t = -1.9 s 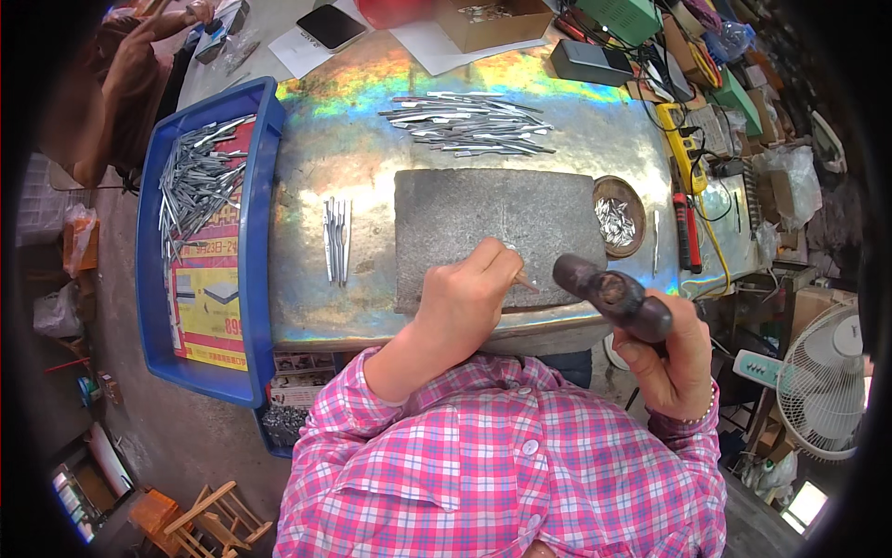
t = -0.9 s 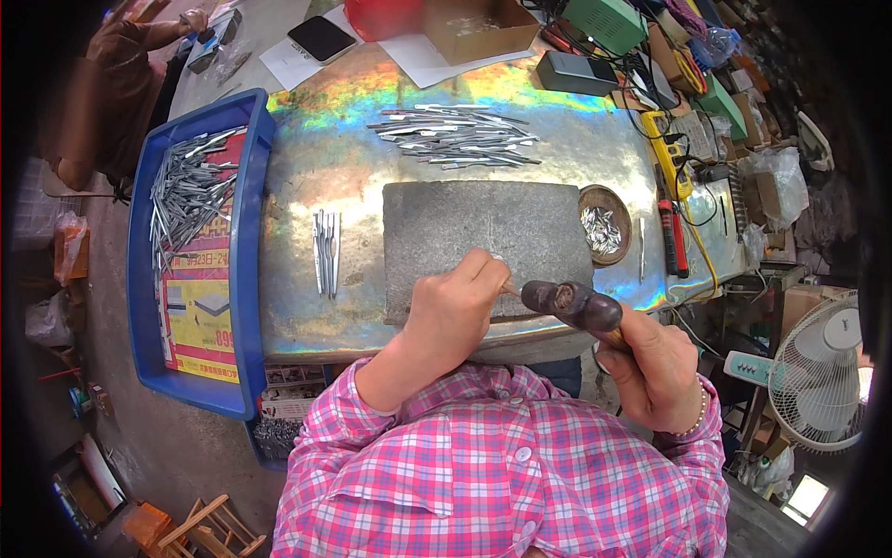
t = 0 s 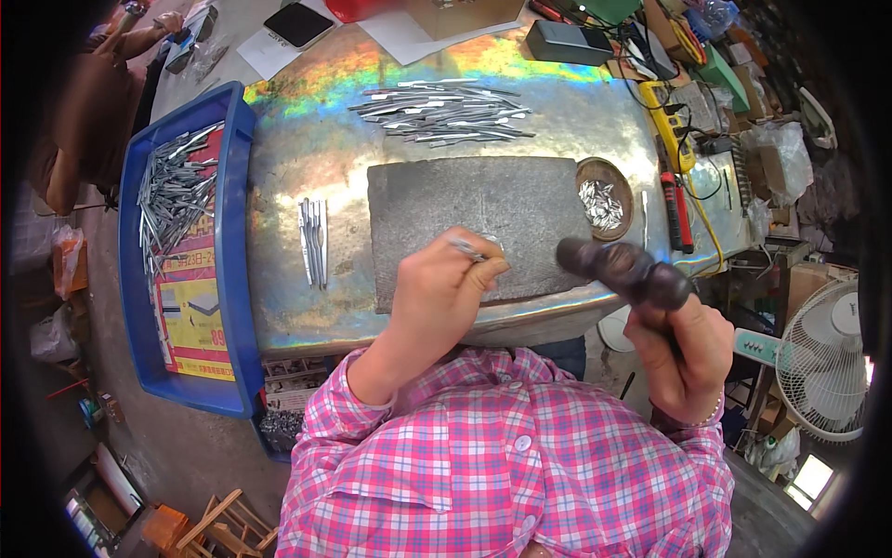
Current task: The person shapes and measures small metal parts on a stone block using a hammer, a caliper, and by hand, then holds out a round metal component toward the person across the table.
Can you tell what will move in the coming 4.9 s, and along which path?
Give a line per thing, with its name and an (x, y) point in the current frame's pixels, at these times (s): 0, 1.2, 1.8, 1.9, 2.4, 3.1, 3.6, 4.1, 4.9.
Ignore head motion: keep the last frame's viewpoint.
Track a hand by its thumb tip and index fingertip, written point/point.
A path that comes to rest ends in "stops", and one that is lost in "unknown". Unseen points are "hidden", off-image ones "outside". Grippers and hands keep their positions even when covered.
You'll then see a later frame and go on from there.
ball-peen hammer with wooden handle: (634, 283) (549, 226) stops
slim metal compass leg: (471, 252) (442, 253) (502, 272) (504, 272) (509, 293) (519, 280) (523, 282) (516, 289) (525, 282)
metal compass leg with thumbscrew: (645, 220) hidden (643, 257) (614, 271) (531, 309) (537, 272) (542, 275) (525, 289) (534, 284)
left hand: (496, 273)/(494, 263) (469, 274)/(469, 253) (498, 288)/(509, 258) (500, 291)/(511, 259) (504, 304)/(511, 281) (510, 302)/(512, 292) (519, 304)/(512, 301) (532, 275)/(514, 277) (561, 257)/(530, 262)
right hand: (627, 333)/(636, 273) (639, 214)/(646, 212) (648, 240)/(650, 226) (618, 258)/(617, 238) (538, 295)/(532, 284) (523, 286)/(528, 271) (526, 289)/(535, 281) (535, 227)/(545, 248) (558, 209)/(565, 234)

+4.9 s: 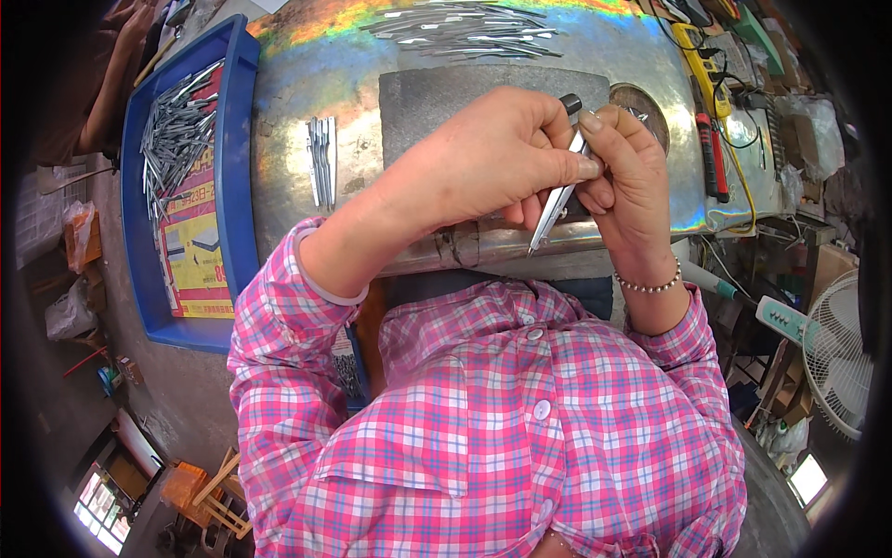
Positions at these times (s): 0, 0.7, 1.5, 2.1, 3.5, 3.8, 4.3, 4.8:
slim metal compass leg: (556, 193) (561, 197) (573, 236) (565, 221) (566, 216) (565, 215) (467, 179) (424, 173)
metal compass leg with thumbscrew: (564, 199) (568, 206) (578, 242) (571, 229) (572, 224) (572, 223) (692, 177) (675, 153)
left hand: (597, 165)/(561, 170) (614, 179)/(571, 172) (627, 199)/(585, 210) (622, 189)/(580, 197) (614, 199)/(577, 191) (609, 198)/(575, 191) (489, 168)/(476, 165) (451, 182)/(440, 173)
right hand: (591, 116)/(600, 144) (610, 132)/(612, 155) (629, 170)/(624, 190) (623, 160)/(620, 184) (613, 152)/(611, 178) (616, 154)/(613, 175) (700, 132)/(704, 150) (680, 119)/(686, 122)

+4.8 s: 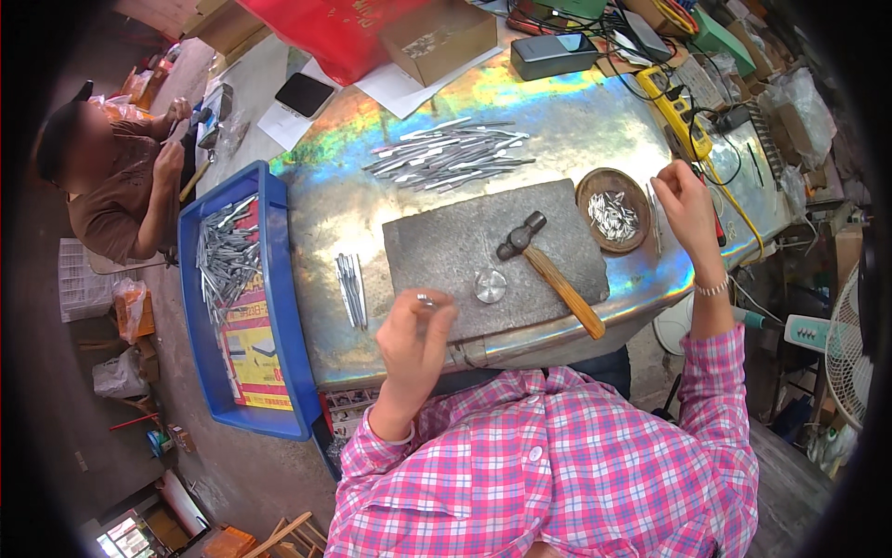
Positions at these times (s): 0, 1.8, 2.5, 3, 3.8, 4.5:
ball-peen hammer with wooden handle: (546, 271) (530, 255) (490, 262) (501, 266) (498, 257) (500, 259)
left hand: (447, 307)/(437, 302) (449, 319)/(447, 303) (452, 309)/(453, 295) (456, 312)/(459, 300) (450, 309)/(452, 295) unknown
right hand: (656, 181)/(663, 180) (524, 291)/(523, 268) (491, 303)/(490, 262) (498, 306)/(499, 276) (493, 299)/(498, 275) (495, 297)/(500, 276)

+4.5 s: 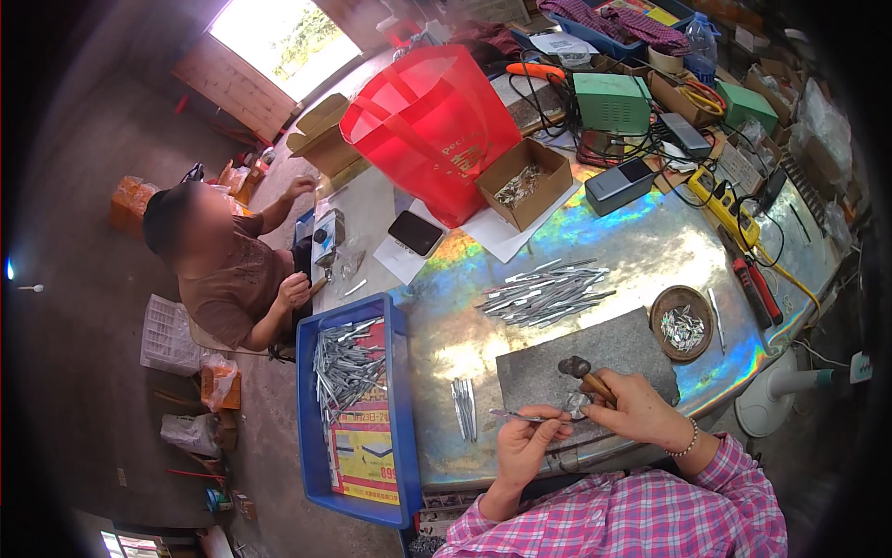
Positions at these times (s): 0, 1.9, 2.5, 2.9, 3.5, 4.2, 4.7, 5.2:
ball-peen hammer with wooden handle: (591, 379) (593, 380) (606, 364) (610, 359) (599, 371) (612, 365) stops
slim metal compass leg: hidden (540, 417) (548, 404) (554, 404) (541, 405) (551, 413) (557, 410) (548, 417)
right hand: (587, 411)/(592, 393) (589, 410)/(591, 392) (601, 391)/(598, 383) (603, 388)/(603, 379) (595, 404)/(594, 388) (604, 397)/(603, 384) stops

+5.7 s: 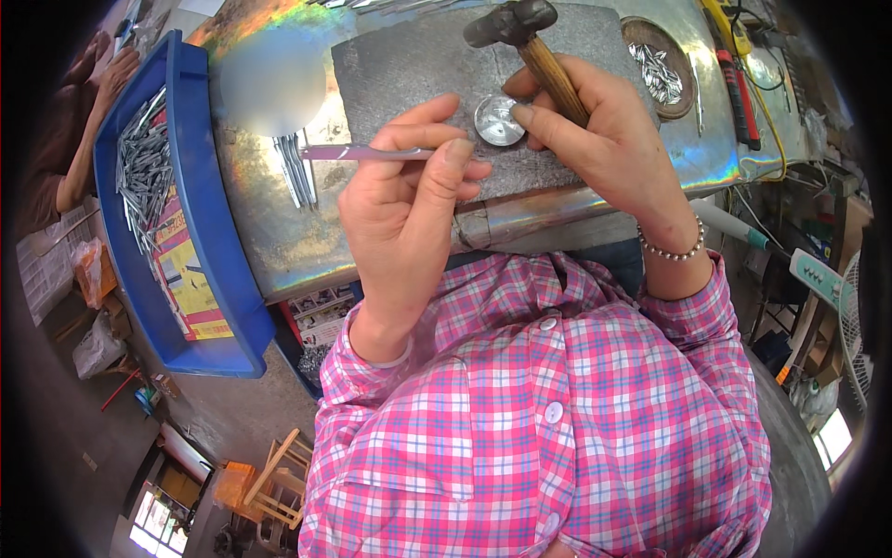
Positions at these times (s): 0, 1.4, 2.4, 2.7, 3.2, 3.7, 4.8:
ball-peen hammer with wooden handle: (541, 63) (589, 65) (593, 77) (608, 101) (632, 69) (716, 199) (635, 98)
slim metal compass leg: (390, 153) (387, 138) (456, 143) (535, 157) (544, 142) (539, 141) (344, 88)
left hand: (463, 144)/(466, 137) (443, 132)/(456, 125) (497, 136)/(499, 124) (511, 152)/(517, 135) (528, 146)/(518, 140) (527, 141)/(516, 137) (389, 89)/(435, 93)
right hand: (524, 112)/(525, 99) (587, 114)/(560, 78) (576, 137)/(569, 108) (601, 168)/(595, 102) (613, 190)/(618, 103) (687, 285)/(713, 179) (646, 156)/(648, 91)

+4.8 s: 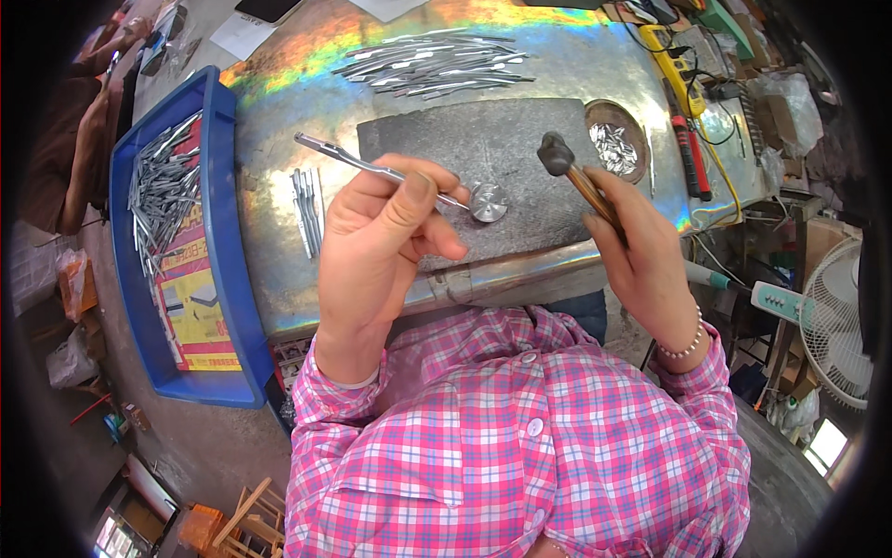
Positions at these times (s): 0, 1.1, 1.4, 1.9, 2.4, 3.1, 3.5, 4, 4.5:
ball-peen hammer with wooden handle: (583, 181) (552, 177) stops
slim metal compass leg: (383, 172) (473, 240) (515, 226) (536, 254) (559, 246) (553, 273) (563, 267) (566, 286) (579, 295)
metal compass leg with thumbscrew: (651, 163) (631, 222) (623, 244) (574, 236) (585, 236) (565, 273) (571, 266) (574, 287) (584, 299)
left hand: (416, 178)/(444, 182) (485, 248)/(489, 211) (518, 248)/(531, 225) (531, 274)/(542, 242) (559, 271)/(563, 241) (569, 260)/(556, 268) (587, 238)/(567, 260) (596, 259)/(572, 281) (616, 279)/(590, 290)
right hand: (594, 222)/(594, 173) (662, 155)/(666, 155) (625, 232)/(625, 202) (553, 251)/(563, 234) (565, 248)/(575, 234) (570, 205)/(580, 223) (583, 190)/(589, 211) (600, 213)/(604, 236) (621, 229)/(618, 247)

